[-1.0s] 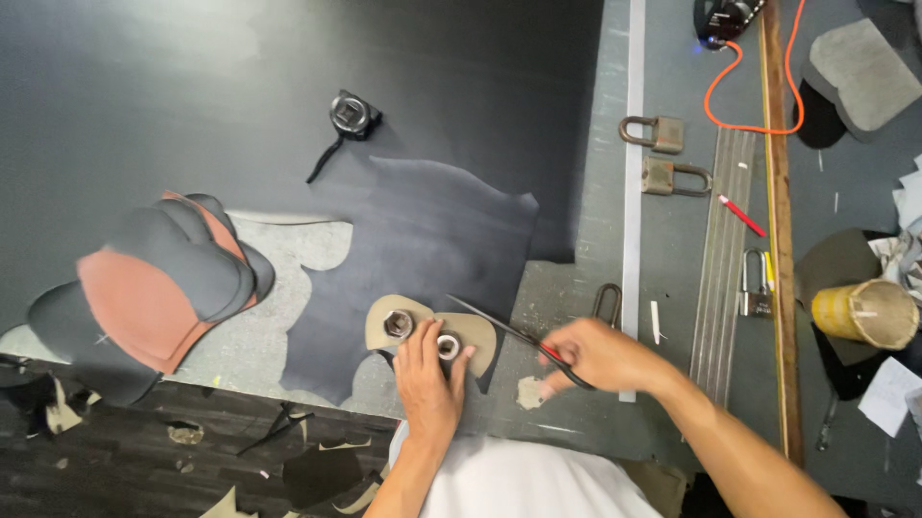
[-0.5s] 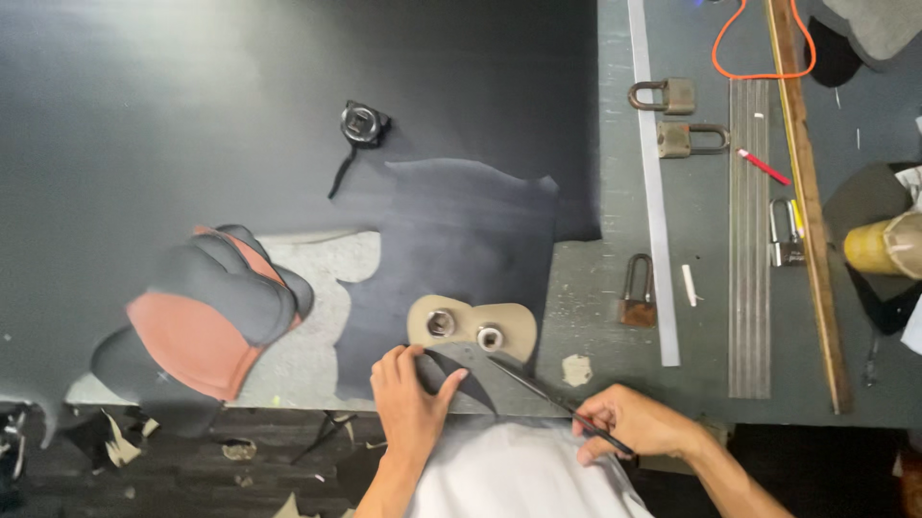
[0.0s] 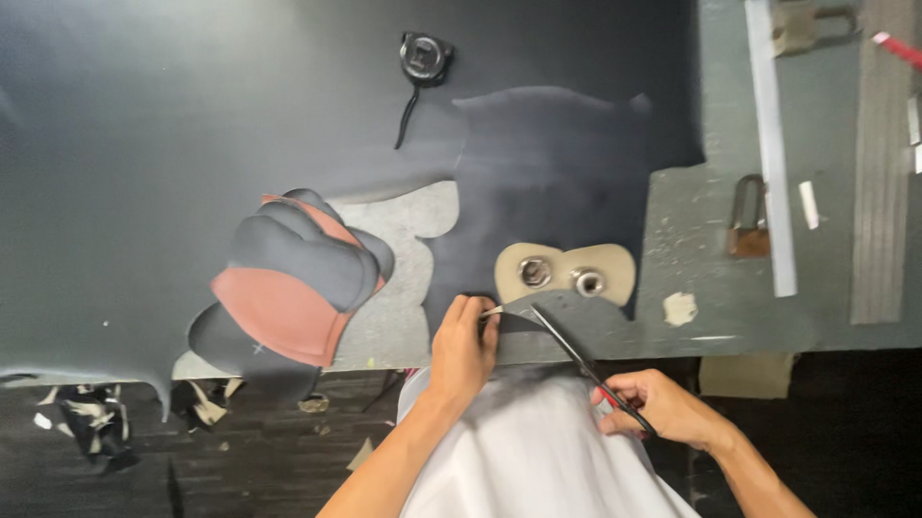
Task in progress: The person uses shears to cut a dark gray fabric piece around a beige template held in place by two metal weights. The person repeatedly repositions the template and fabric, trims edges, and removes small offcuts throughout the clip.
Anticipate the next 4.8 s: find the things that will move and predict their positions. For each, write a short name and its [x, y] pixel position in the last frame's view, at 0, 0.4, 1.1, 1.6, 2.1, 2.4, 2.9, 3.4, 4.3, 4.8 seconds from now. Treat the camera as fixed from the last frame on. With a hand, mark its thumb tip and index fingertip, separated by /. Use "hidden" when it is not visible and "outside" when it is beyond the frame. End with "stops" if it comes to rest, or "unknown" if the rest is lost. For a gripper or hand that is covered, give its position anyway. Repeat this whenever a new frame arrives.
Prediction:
red and black shears: [588, 370] [549, 376] [527, 377] [502, 363] [500, 363] [486, 354] [474, 359] [443, 345] [433, 309] [430, 287]
curved dark fabric offcut: [516, 315] [505, 324] [499, 328] [485, 327] [468, 326] [459, 322] [443, 313] [428, 294] [429, 266] [431, 244]
left hand: [493, 318]/[489, 309] [486, 326]/[483, 316] [479, 328]/[475, 300] [470, 326]/[473, 296] [453, 312]/[473, 301] [446, 308]/[467, 297] [430, 293]/[453, 283] [417, 272]/[441, 268] [406, 245]/[431, 247] [406, 239]/[431, 240]
right hand: [600, 429]/[595, 408] [547, 436]/[550, 414] [513, 428]/[520, 416] [479, 415]/[488, 403] [469, 406]/[478, 397] [454, 395]/[461, 384] [430, 392]/[444, 383] [405, 362]/[411, 358] [398, 311]/[387, 309] [412, 284]/[393, 286]

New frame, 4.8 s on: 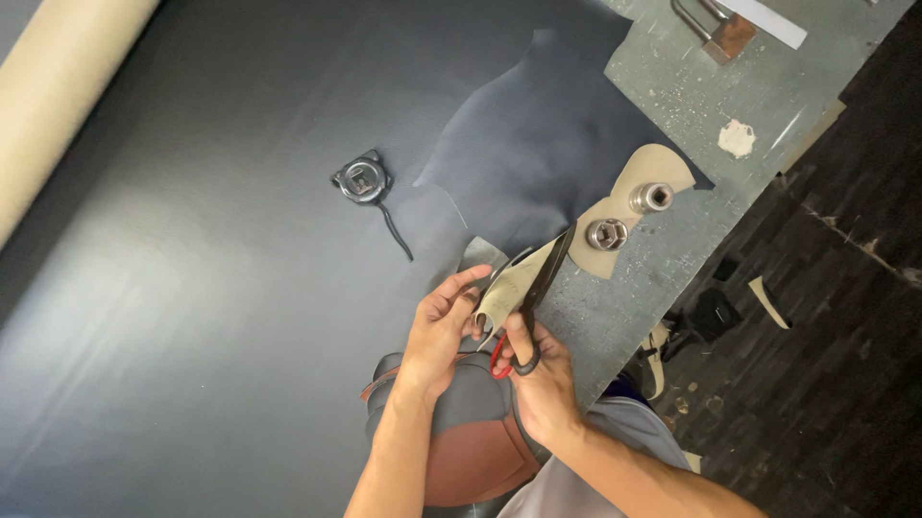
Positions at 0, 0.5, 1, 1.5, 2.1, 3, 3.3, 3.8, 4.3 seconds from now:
red and black shears: [530, 305] [537, 298] [669, 303] [668, 236] [649, 254] [695, 109] [688, 79] [687, 68] [722, 58]
dark gray fabric piece: [536, 147] [530, 141] [537, 114] [549, 143] [560, 160] stops
wide metal socket weight: [606, 235] [606, 235] [606, 235] [606, 235] [606, 235] [600, 174] [627, 90] stops
curved dark fabric offcut: [497, 276] [489, 279] [544, 280] [619, 317] [638, 312] [690, 244] stops
left hand: [476, 293]/[491, 274] [473, 285]/[480, 259] [545, 293]/[525, 274] [628, 311]/[607, 295] [627, 311]/[593, 320] [630, 161]/[600, 143] [674, 87]/[633, 59] [598, 208]/[565, 205] [605, 209]/[575, 203]
right hand: [517, 318]/[504, 333] [523, 310]/[516, 331] [719, 340]/[698, 343] [739, 238]/[718, 235] [718, 256]/[693, 245] [717, 149]/[715, 143] [705, 130]/[709, 103] [723, 116]/[703, 64] [657, 205]/[617, 181]

